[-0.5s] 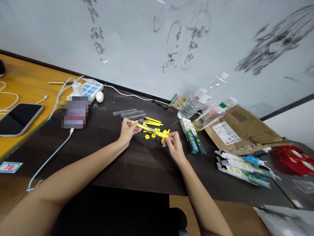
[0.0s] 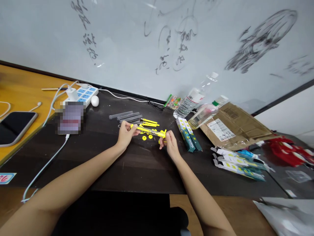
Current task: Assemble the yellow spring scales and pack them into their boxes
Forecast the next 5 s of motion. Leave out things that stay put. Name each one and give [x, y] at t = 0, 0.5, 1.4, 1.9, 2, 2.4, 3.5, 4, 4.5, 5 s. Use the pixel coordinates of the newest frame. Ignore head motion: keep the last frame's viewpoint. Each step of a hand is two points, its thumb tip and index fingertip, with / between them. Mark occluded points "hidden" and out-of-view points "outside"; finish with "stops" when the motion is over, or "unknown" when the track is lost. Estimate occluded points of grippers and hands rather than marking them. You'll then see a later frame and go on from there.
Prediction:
yellow spring scale: [148, 131] [157, 136] [142, 133] [142, 137] [143, 137] [146, 137] [143, 138] [145, 140] stops
left hand: [138, 124]/[131, 126] [146, 138]/[138, 140] [143, 135]/[143, 129] [149, 137]/[149, 130] [150, 138]/[150, 132] [151, 139]/[150, 133] stops
right hand: [167, 133]/[166, 138] [174, 131]/[173, 133] [149, 128]/[146, 125] [150, 132]/[149, 129] [151, 133]/[150, 130] [152, 135]/[151, 131] [153, 137]/[151, 133] [152, 135]/[154, 138] [152, 138]/[152, 136] [152, 133]/[157, 138]

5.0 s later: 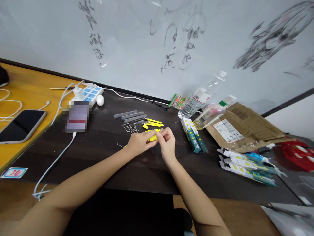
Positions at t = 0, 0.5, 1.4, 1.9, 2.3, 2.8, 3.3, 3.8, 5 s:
left hand: [155, 141]/[156, 134] [156, 140]/[156, 133] [153, 140]/[155, 134] [154, 138]/[156, 132] [154, 139]/[159, 128] [155, 142]/[160, 129] [156, 141]/[161, 129] [158, 142]/[163, 131] [154, 139]/[158, 128]
right hand: [157, 133]/[162, 138] [157, 136]/[161, 137] [165, 127]/[164, 130] [164, 128]/[162, 128] [160, 131]/[159, 129] [161, 133]/[162, 133] [164, 130]/[162, 130] [162, 130]/[167, 136] [159, 132]/[159, 132]

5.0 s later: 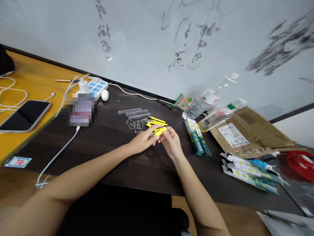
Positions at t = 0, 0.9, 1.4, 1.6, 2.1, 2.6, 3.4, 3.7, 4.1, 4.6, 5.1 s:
yellow spring scale: [156, 134] [164, 135] [166, 133] [165, 134] [165, 134] [155, 140] [153, 139] [154, 139] [148, 137] [144, 138] [145, 143]
metal hanging ring: hidden hidden hidden hidden hidden hidden hidden [144, 120] [159, 126] [162, 142] [162, 140]
left hand: [158, 138]/[163, 127] [161, 136]/[162, 139] [160, 136]/[162, 136] [161, 137]/[162, 137] [160, 140]/[161, 137] [160, 137]/[159, 139] [159, 139]/[158, 140] [159, 139]/[159, 140] [154, 130]/[155, 132] [154, 132]/[152, 131] [155, 134]/[156, 134]
right hand: [164, 131]/[164, 132] [178, 124]/[173, 122] [182, 124]/[174, 122] [181, 126]/[173, 123] [180, 126]/[171, 122] [167, 129]/[160, 128] [141, 127]/[140, 129] [144, 120]/[145, 120] [158, 123]/[162, 123] [156, 139]/[160, 139] [160, 143]/[160, 141]

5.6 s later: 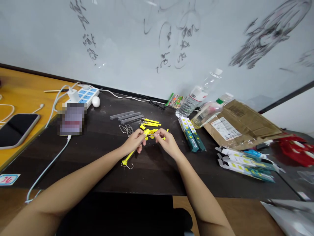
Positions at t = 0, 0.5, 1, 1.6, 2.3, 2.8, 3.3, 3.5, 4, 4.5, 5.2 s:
yellow spring scale: [135, 148] [136, 150] [136, 151] [137, 149] [136, 149] [135, 149] [137, 148] [139, 148] [144, 142] [145, 142] [158, 136]
left hand: [146, 134]/[144, 136] [149, 138]/[145, 139] [149, 138]/[145, 140] [150, 133]/[145, 138] [148, 134]/[150, 140] [146, 135]/[148, 141] [148, 133]/[149, 143] [149, 134]/[150, 142] [151, 141]/[151, 138] [151, 143]/[150, 141] [153, 142]/[158, 144]
right hand: [154, 135]/[155, 138] [152, 136]/[153, 139] [152, 137]/[153, 140] [149, 137]/[151, 140] [149, 137]/[153, 141] [149, 138]/[152, 141] [150, 137]/[151, 141] [152, 137]/[153, 138] [153, 137]/[155, 135] [152, 141]/[153, 136] [174, 124]/[164, 126]

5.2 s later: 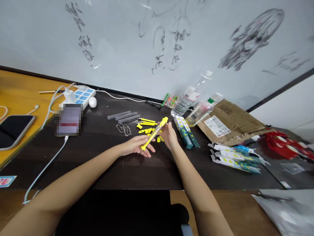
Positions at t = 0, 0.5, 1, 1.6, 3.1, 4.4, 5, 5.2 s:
metal hanging ring: hidden hidden hidden [167, 121] [165, 123] [158, 128] [161, 130] [166, 128]
left hand: [150, 139]/[155, 141] [151, 139]/[152, 137] [152, 152]/[155, 141] [155, 145]/[154, 141] [151, 137]/[155, 136] [156, 145]/[158, 143] [155, 144]/[159, 144] [156, 146]/[158, 147]
right hand: [169, 122]/[160, 125] [165, 123]/[161, 126] [169, 122]/[162, 122] [157, 128]/[155, 129] [154, 128]/[158, 134] [163, 123]/[153, 125] [166, 122]/[158, 123] [170, 119]/[162, 122]

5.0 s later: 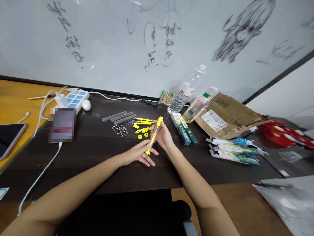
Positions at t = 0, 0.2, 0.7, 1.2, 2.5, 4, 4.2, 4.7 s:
yellow spring scale: [154, 136] [155, 137] [153, 136] [153, 134] [155, 134] [150, 132] [146, 127] [151, 135]
metal hanging ring: [157, 129] [162, 126] [162, 121] [159, 127] [160, 127] [156, 126] [152, 123] [160, 132]
left hand: [152, 144]/[156, 143] [153, 146]/[155, 147] [152, 144]/[152, 146] [151, 143]/[151, 143] [148, 137]/[150, 133] [146, 137]/[146, 135] [141, 133]/[142, 132] [145, 139]/[148, 136]
right hand: [162, 120]/[154, 122] [166, 117]/[158, 120] [165, 121]/[163, 120] [163, 121]/[163, 118] [163, 121]/[162, 120] [159, 122]/[159, 122] [168, 121]/[168, 118] unknown

